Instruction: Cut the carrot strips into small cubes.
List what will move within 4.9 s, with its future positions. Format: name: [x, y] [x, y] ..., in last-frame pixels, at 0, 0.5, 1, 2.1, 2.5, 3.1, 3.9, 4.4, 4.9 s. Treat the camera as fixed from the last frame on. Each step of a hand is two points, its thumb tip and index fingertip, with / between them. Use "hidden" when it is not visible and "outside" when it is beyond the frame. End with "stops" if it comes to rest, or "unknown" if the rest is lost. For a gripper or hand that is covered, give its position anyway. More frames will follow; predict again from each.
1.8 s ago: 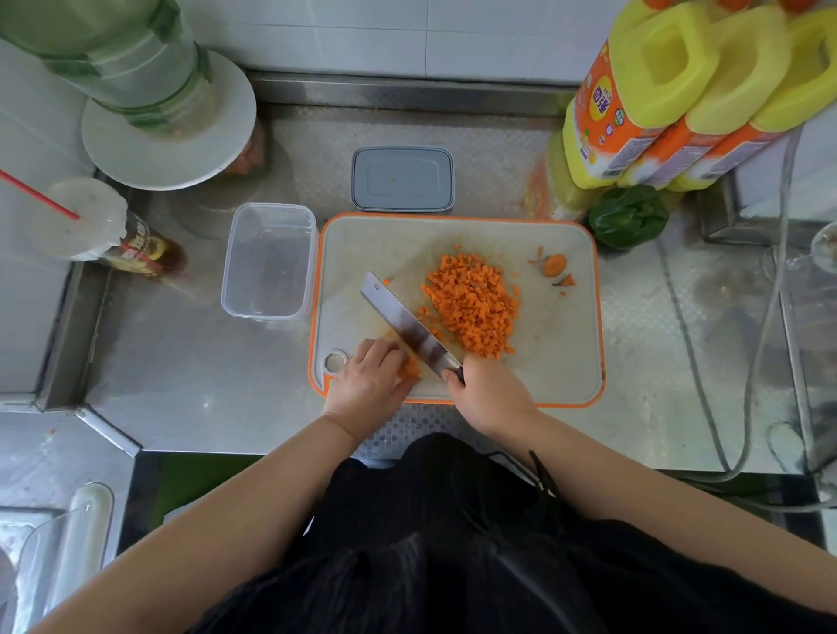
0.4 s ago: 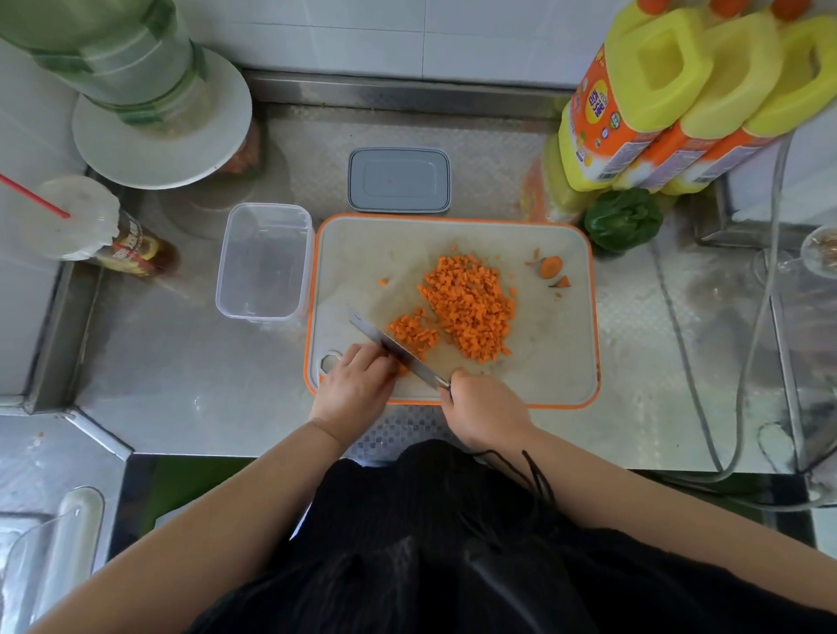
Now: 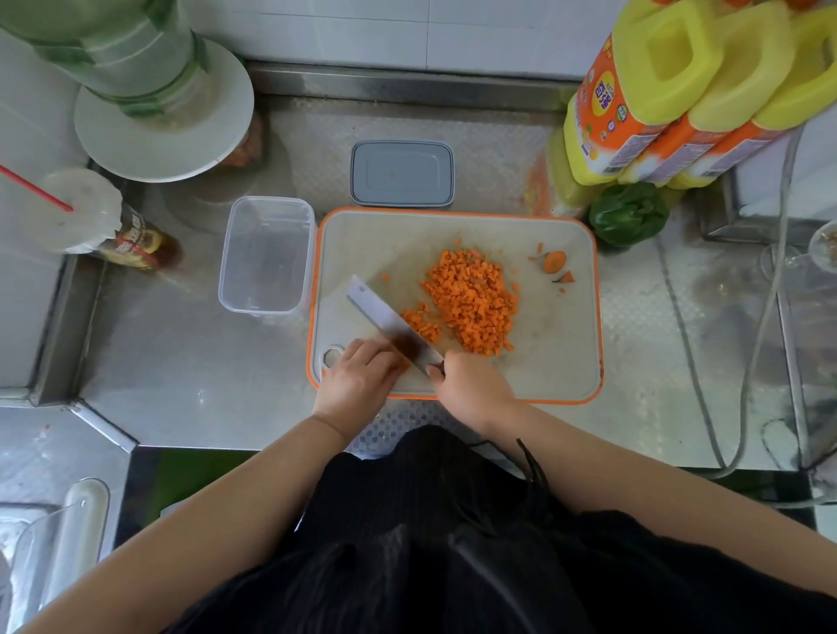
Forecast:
steel cleaver with black handle: [396, 327] [390, 349] [399, 330] [391, 352] [394, 331] [376, 355] [376, 358] [438, 298] [440, 323]
bunch of carrot strips: [398, 359] [397, 367] [394, 357] [391, 370] [390, 369] [387, 374] [384, 374] hidden hidden
left hand: [398, 361]/[394, 362] [391, 365]/[395, 365] [387, 366]/[386, 364] [371, 383]/[388, 370] [375, 378]/[383, 369] [365, 384]/[377, 374] [364, 388]/[375, 380] [392, 375]/[424, 335] [391, 310]/[393, 296]
right hand: [432, 365]/[444, 377] [448, 384]/[450, 387] [437, 365]/[451, 380] [435, 382]/[448, 393] [429, 369]/[446, 383] [438, 391]/[443, 398] [420, 385]/[435, 402] [447, 344]/[463, 375] [474, 369]/[497, 377]

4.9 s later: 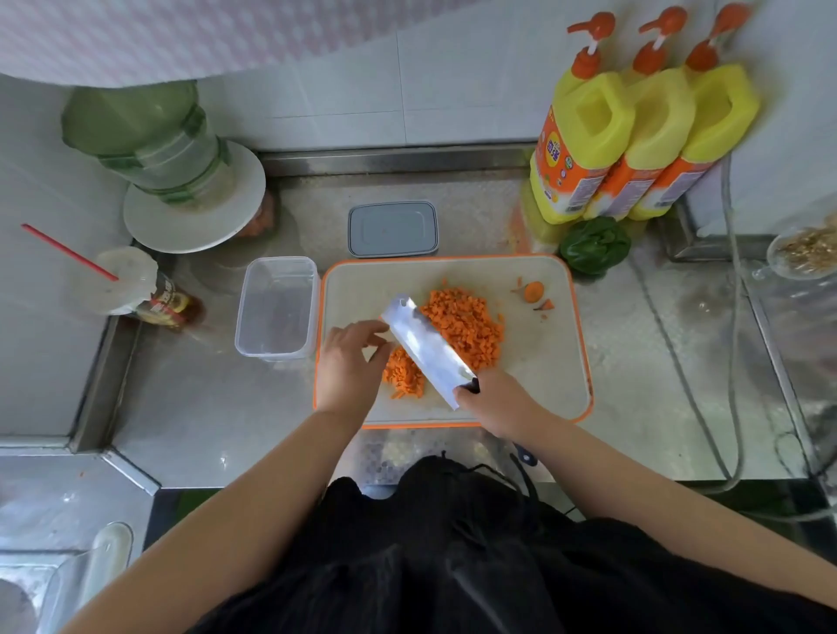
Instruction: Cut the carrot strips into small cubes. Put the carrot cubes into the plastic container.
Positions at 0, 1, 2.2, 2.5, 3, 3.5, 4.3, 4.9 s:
steel cleaver with black handle: [429, 350] [403, 356] [461, 320] [483, 349] [515, 350] [537, 327] [501, 318] [411, 307]
clear rectangular plastic container: [277, 309] [276, 314] [348, 309] [362, 307] stops
diced orange carrot: [462, 331] [462, 331] [462, 331] [462, 331] [462, 331] [462, 331] [470, 329] [397, 312]
left hand: [384, 343]/[386, 330] [306, 357]/[301, 337] [357, 328]/[349, 301] [459, 346]/[460, 305] [462, 331]/[448, 305] [455, 305]/[437, 273] [437, 309]/[448, 284] [324, 300]/[316, 293]
right hand: [464, 391]/[484, 396] [431, 385]/[455, 407] [504, 340]/[522, 362] [497, 381]/[529, 359] [553, 381]/[576, 358] [559, 350]/[562, 375] [512, 352]/[518, 363] [435, 333]/[443, 340]

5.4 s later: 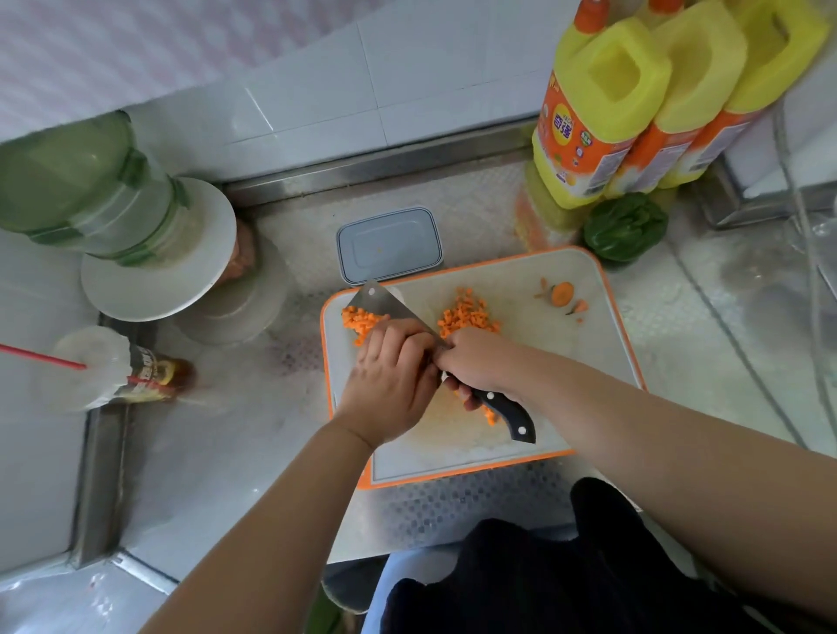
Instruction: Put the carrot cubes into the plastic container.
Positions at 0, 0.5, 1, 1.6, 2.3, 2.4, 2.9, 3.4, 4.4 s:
steel cleaver with black handle: [403, 322] [427, 344] [453, 320] [514, 283] [548, 318] [536, 331] [519, 334] [432, 330] [413, 319]
diced orange carrot: [371, 328] [383, 358] stops
left hand: [431, 356]/[427, 341] [367, 334]/[364, 337] [361, 357]/[364, 327] [452, 326]/[453, 277] [465, 308]/[451, 293] [471, 317]/[459, 302] [489, 306]/[481, 290] [452, 318]/[414, 291] [423, 346]/[421, 344]
right hand: [438, 355]/[436, 376] [463, 353]/[471, 374] [493, 333]/[509, 356] [564, 318]/[569, 289] [583, 349]/[588, 365] [573, 363]/[569, 371] [537, 373]/[544, 380] [469, 369]/[461, 377] [457, 344]/[459, 359]

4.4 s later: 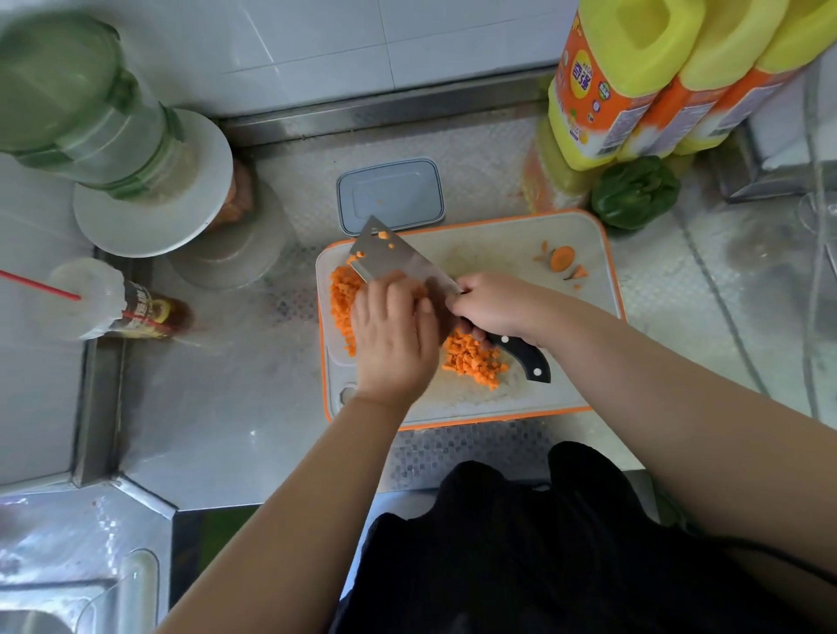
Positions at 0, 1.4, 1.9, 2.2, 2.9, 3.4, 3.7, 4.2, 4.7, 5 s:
steel cleaver with black handle: [408, 271] [507, 258] [470, 267] [471, 311] [544, 302] [533, 337] [507, 334] [464, 280] [386, 298] [411, 292]
diced orange carrot: [345, 303] [345, 303] [345, 303] [362, 285] stops
left hand: [417, 299]/[415, 297] [355, 321]/[373, 290] [404, 332]/[387, 317] [378, 318]/[365, 299] [493, 350]/[443, 285] [498, 319]/[460, 293] [512, 329]/[479, 298] [472, 279]/[452, 259] [357, 263]/[353, 264] [342, 269]/[338, 271]
right hand: [451, 299]/[452, 314] [550, 288]/[561, 310] [524, 293]/[516, 281] [532, 318]/[518, 305] [577, 336]/[579, 351] [557, 387]/[566, 409] [510, 388]/[515, 406] [474, 349]/[478, 356] [409, 329]/[414, 344] [443, 321]/[454, 345]

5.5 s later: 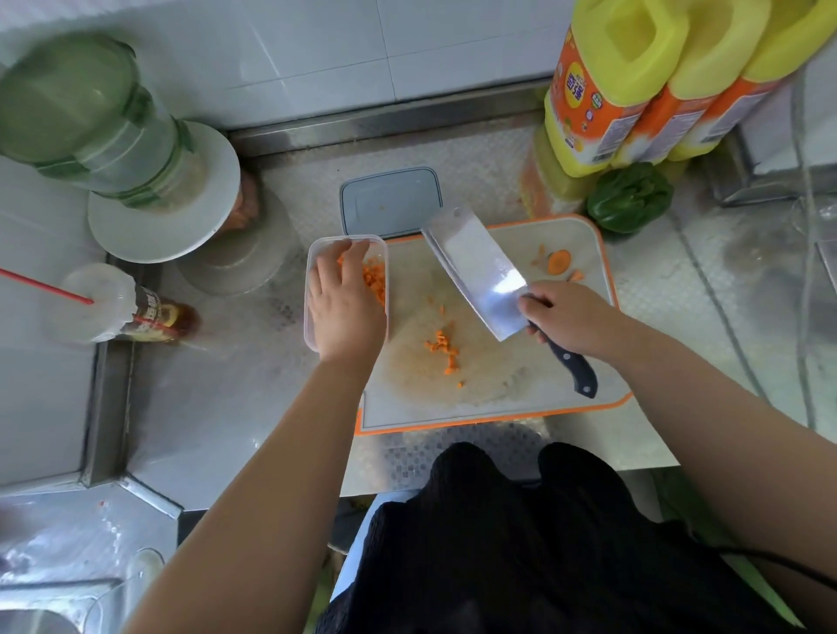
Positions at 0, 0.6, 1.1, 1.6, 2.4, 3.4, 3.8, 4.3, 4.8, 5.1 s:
steel cleaver with black handle: [476, 272] [483, 348] [500, 258] [506, 270] [539, 280] [417, 262] [408, 284] [441, 271] [478, 272] [503, 294]
left hand: [353, 293]/[359, 244] [361, 255]/[372, 247] [382, 269]/[387, 256] [408, 283]/[403, 260] [427, 286]/[417, 266] [384, 254]/[386, 233] [336, 272]/[347, 258] [356, 315]/[362, 261] [331, 266]/[316, 236] [294, 240]/[312, 232]
right hand: [519, 296]/[527, 320] [514, 328]/[539, 340] [547, 296]/[555, 302] [541, 309]/[543, 320] [561, 324]/[564, 348] [431, 319]/[443, 337] [447, 319]/[452, 347] [465, 298]/[477, 327] [496, 306]/[477, 313] [545, 356]/[528, 325]

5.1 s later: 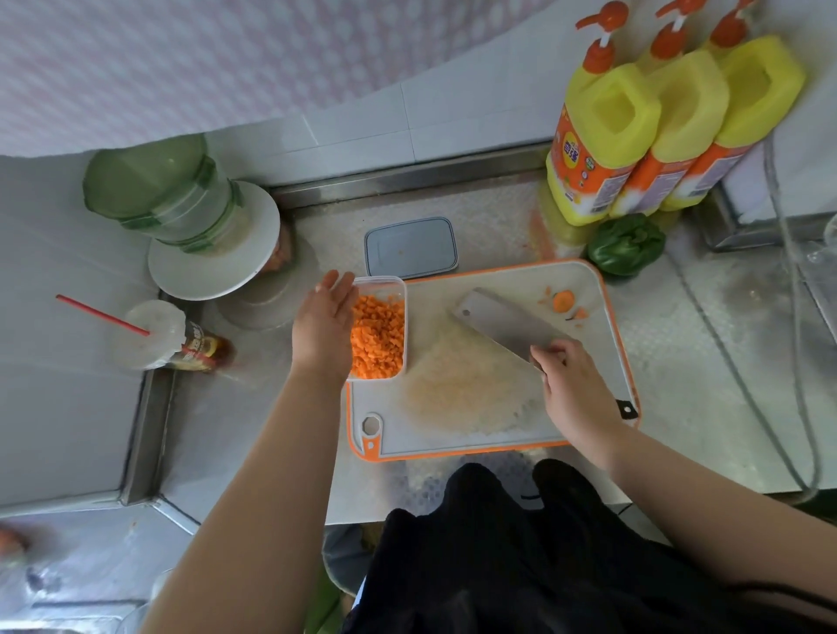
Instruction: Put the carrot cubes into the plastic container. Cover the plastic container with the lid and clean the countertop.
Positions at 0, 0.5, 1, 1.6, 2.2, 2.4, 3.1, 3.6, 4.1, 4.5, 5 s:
steel cleaver with black handle: [510, 328] [481, 322] stops
clear rectangular plastic container: [373, 328] [371, 328] [371, 325] [372, 323] [362, 347] [362, 347] [362, 333] [363, 330] [364, 327] [366, 334] [372, 340]
gray-blue rectangular lid: [411, 248] [411, 248] [443, 230] [442, 227] [354, 263] [354, 306] [375, 324] [378, 324] [378, 324] [384, 332] [391, 339]
left hand: [327, 281]/[343, 273] [336, 339]/[347, 336] [346, 338]/[346, 324] [343, 342]/[349, 331] [311, 308]/[333, 318] [337, 353]/[341, 350] [353, 368]/[351, 363] [354, 363]/[350, 369] [355, 361]/[332, 328] [349, 364]/[343, 320] [352, 366]/[349, 329]
right hand: [553, 388]/[536, 359] [456, 288]/[448, 279] [457, 275]/[461, 264] [435, 268]/[467, 225] [393, 273]/[397, 261] [393, 327]/[390, 307] [414, 337]/[417, 345] [415, 339]/[426, 348] [413, 337]/[422, 337] [396, 276]/[401, 283] [405, 289]/[419, 289]

